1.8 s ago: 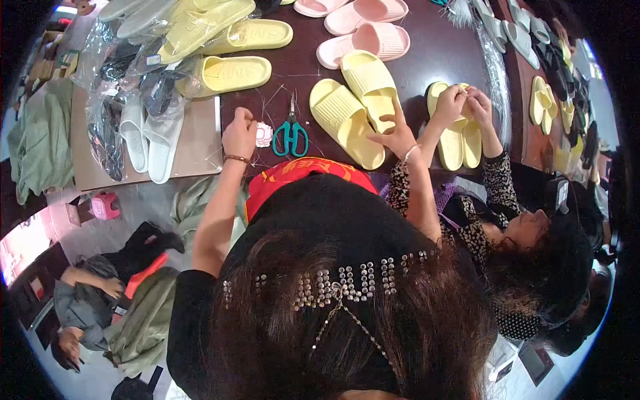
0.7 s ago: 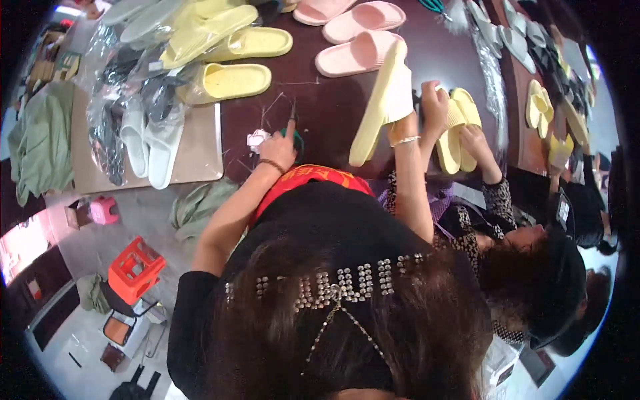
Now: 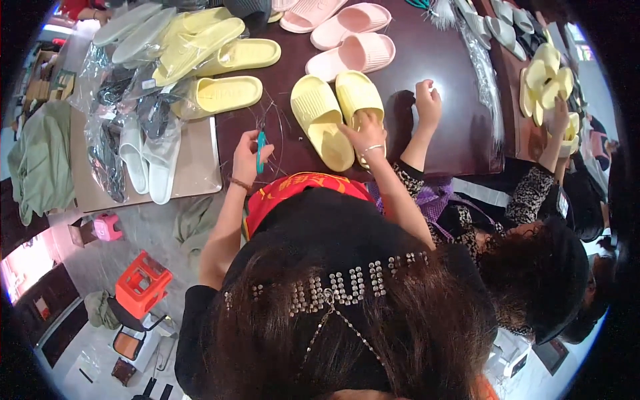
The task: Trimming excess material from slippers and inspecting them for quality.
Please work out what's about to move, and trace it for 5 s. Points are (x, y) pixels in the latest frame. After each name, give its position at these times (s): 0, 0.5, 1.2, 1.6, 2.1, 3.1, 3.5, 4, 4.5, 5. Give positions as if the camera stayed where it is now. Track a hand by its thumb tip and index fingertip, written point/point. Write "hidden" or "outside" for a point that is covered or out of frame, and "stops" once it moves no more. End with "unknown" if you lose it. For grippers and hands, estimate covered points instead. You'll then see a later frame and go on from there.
teal-handled scissors: (261, 146) (238, 153) (239, 165) (252, 145) (294, 139) (270, 143) (261, 149) (262, 143) (297, 116) (306, 96)
yellow ribbed slipper: (322, 121) (385, 59) (470, 100) (461, 83) stops
yellow ribbed slipper: (361, 111) (426, 50) (495, 109) (482, 89) stops
pink ribbed slipper: (351, 56) (351, 56) (351, 56) (351, 56) (344, 61) (350, 56) (335, 80) (327, 93) (333, 80) (314, 88)
pink ribbed slipper: (351, 25) (351, 25) (351, 25) (351, 25) (344, 23) (387, 65) (375, 71) (362, 65) (371, 52) (361, 56)
left hand: (270, 147)/(263, 134) (248, 157)/(236, 142) (249, 175)/(233, 161) (260, 149)/(249, 134) (294, 144)/(290, 131) (277, 145)/(266, 130) (267, 148)/(258, 136) (268, 144)/(258, 129) (302, 112)/(311, 95) (310, 90)/(321, 78)
right hand: (343, 123)/(355, 121) (398, 76)/(398, 72) (466, 83)/(471, 84) (411, 47)/(410, 45) (358, 50)/(353, 46) (360, 62)/(380, 74) (361, 79)/(380, 78) (342, 93)/(358, 78) (356, 85)/(363, 68) (348, 100)/(355, 79)

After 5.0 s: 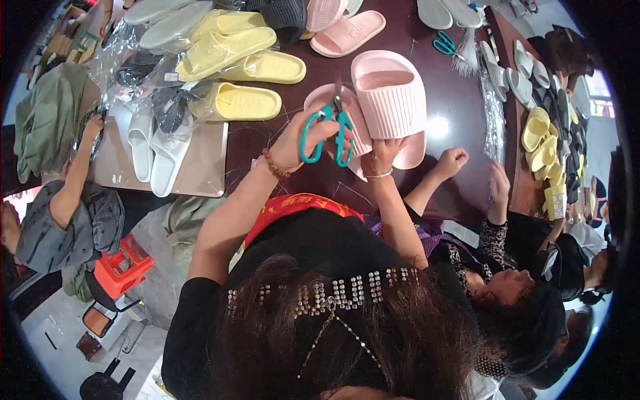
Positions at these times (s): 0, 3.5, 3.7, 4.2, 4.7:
teal-handled scissors: (329, 128) (316, 158) stops
pink ribbed slipper: (340, 125) (426, 165) (435, 155) stops
pink ribbed slipper: (391, 105) (459, 158) (457, 171) stops
yellow ribbed slipper: (236, 102) (248, 120) (245, 115) (279, 161) (279, 154)
yellow ribbed slipper: (263, 67) (263, 67) (263, 67) (318, 110) (319, 111)
left hand: (334, 123)/(345, 112) (225, 117)/(219, 118) (223, 109)/(226, 99) (258, 130)/(260, 106) (254, 134)/(257, 99)
right hand: (364, 133)/(374, 115) (421, 140)/(427, 139) (326, 128)/(332, 116) (305, 124)/(310, 105) (287, 125)/(286, 111)

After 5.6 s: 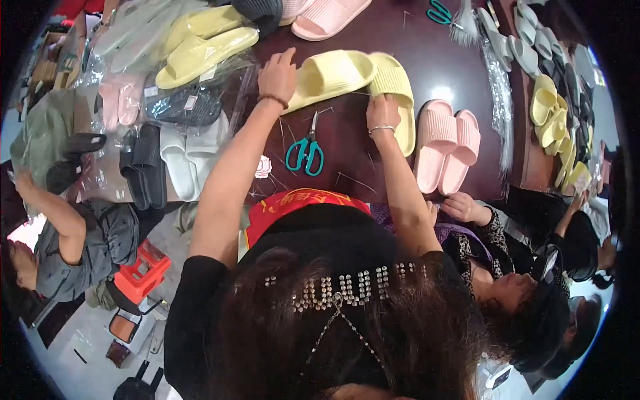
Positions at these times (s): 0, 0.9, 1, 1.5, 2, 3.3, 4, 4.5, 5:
teal-handled scissors: (306, 151) (305, 156) (298, 152) (335, 84) (297, 85) (287, 122) (301, 144) (296, 159) (302, 146)
yellow ribbed slipper: (325, 79) (328, 88) (344, 100) (354, 104) (322, 96) (336, 94) (363, 80) (331, 144) (335, 131)
yellow ribbed slipper: (394, 101) (394, 97) (400, 98) (402, 96) (369, 92) (376, 98) (415, 93) (363, 120) (372, 103)
left hand: (292, 65)/(294, 55) (314, 159)/(318, 145) (310, 151)/(310, 134) (337, 89)/(326, 75) (298, 86)/(287, 73) (285, 125)/(278, 107) (300, 146)/(294, 128) (297, 127)/(289, 112) (298, 152)/(293, 133)
right hand: (371, 99)/(377, 98) (377, 101)/(380, 100) (388, 95)/(387, 96) (371, 125)/(362, 113) (387, 90)/(395, 84) (354, 93)/(370, 91) (423, 92)/(405, 69) (350, 130)/(356, 120) (358, 123)/(361, 106)

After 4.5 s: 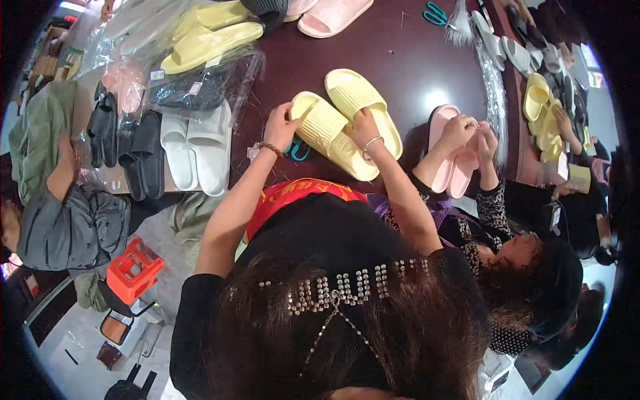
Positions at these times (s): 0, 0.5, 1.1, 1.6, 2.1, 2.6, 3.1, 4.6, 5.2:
teal-handled scissors: (297, 149) (303, 136) (326, 123) (305, 102) (322, 114) (325, 117) (221, 168) (295, 146) (324, 152)
yellow ribbed slipper: (332, 135) (336, 120) (338, 116) (349, 99) (434, 62) (473, 127) (534, 123) stops
yellow ribbed slipper: (364, 111) (372, 92) (385, 100) (395, 102) (461, 64) (489, 119) (549, 134) stops
white ribbed slipper: (179, 151) (179, 151) (179, 151) (179, 151) (179, 151) (179, 151) (179, 151) (326, 120) (356, 130)
white ribbed slipper: (211, 148) (211, 148) (211, 148) (211, 148) (211, 148) (211, 148) (254, 147) (367, 97) (402, 116)
left hand: (299, 116)/(291, 103) (299, 143)/(294, 123) (334, 123)/(337, 103) (307, 108)/(296, 90) (318, 127)/(315, 105) (326, 129)/(318, 109) (234, 175)/(222, 152) (306, 159)/(304, 132) (326, 164)/(340, 143)
right hand: (350, 123)/(356, 113) (359, 114)/(361, 98) (367, 118)/(368, 107) (368, 109)/(371, 109) (431, 71)/(441, 65) (482, 122)/(490, 121) (389, 82)/(391, 73) (345, 113)/(353, 96) (380, 134)/(389, 115)

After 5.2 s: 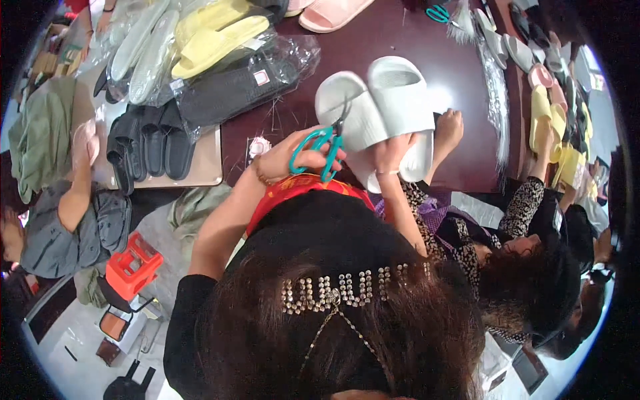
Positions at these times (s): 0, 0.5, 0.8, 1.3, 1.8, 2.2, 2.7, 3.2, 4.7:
teal-handled scissors: (322, 148) (295, 142) (287, 150) (248, 175) (212, 182) (198, 187) (165, 178) (168, 212) (339, 101)
white ribbed slipper: (355, 125) (394, 92) (471, 100) (474, 112) (435, 110) stops
white ribbed slipper: (403, 112) (437, 70) (491, 99) (489, 133) (460, 133) stops
black ribbed slipper: (155, 139) (155, 139) (155, 139) (155, 139) (155, 139) (190, 143) (179, 143) (187, 150) (316, 129)
black ribbed slipper: (179, 141) (179, 141) (179, 141) (179, 141) (179, 141) (226, 153) (229, 125) (225, 130) (367, 118)
left hand: (324, 160)/(339, 138) (298, 158)/(308, 120) (291, 162)/(298, 132) (256, 181)/(251, 152) (219, 182)/(207, 168) (205, 184)/(190, 177) (175, 178)/(158, 169) (173, 208)/(160, 198) (348, 97)/(348, 99)
right hand: (381, 130)/(389, 111) (433, 85)/(436, 72) (474, 100)/(480, 95) (480, 97)/(485, 94) (352, 95)/(353, 88) (210, 130)/(229, 116) (209, 109)/(228, 109) (201, 114)/(215, 116) (337, 124)/(355, 115)

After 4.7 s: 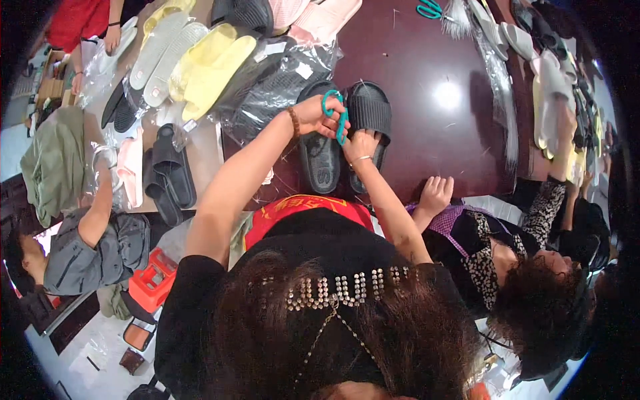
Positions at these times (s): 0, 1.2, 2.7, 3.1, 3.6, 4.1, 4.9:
teal-handled scissors: (336, 114) (222, 161) (276, 184) (277, 183) (272, 181) (290, 174) (229, 241)
black ribbed slipper: (319, 143) (325, 136) (452, 115) (428, 131) (479, 106) (468, 126) (421, 123)
black ribbed slipper: (368, 127) (367, 136) (465, 105) (453, 119) (460, 133) stops
black ribbed slipper: (160, 188) (160, 188) (160, 188) (160, 188) (160, 188) (160, 188) (205, 187)
left hand: (344, 109)/(346, 110) (231, 161)/(219, 144) (278, 189)/(274, 167) (274, 189)/(276, 163) (272, 188)/(272, 163) (286, 180)/(285, 159) (232, 241)/(216, 226)
right hand: (341, 135)/(358, 124) (264, 193)/(255, 181) (470, 112)/(473, 111) (446, 128)/(449, 118) (499, 129)/(515, 129) (492, 155)/(491, 157) (213, 171)/(206, 159)

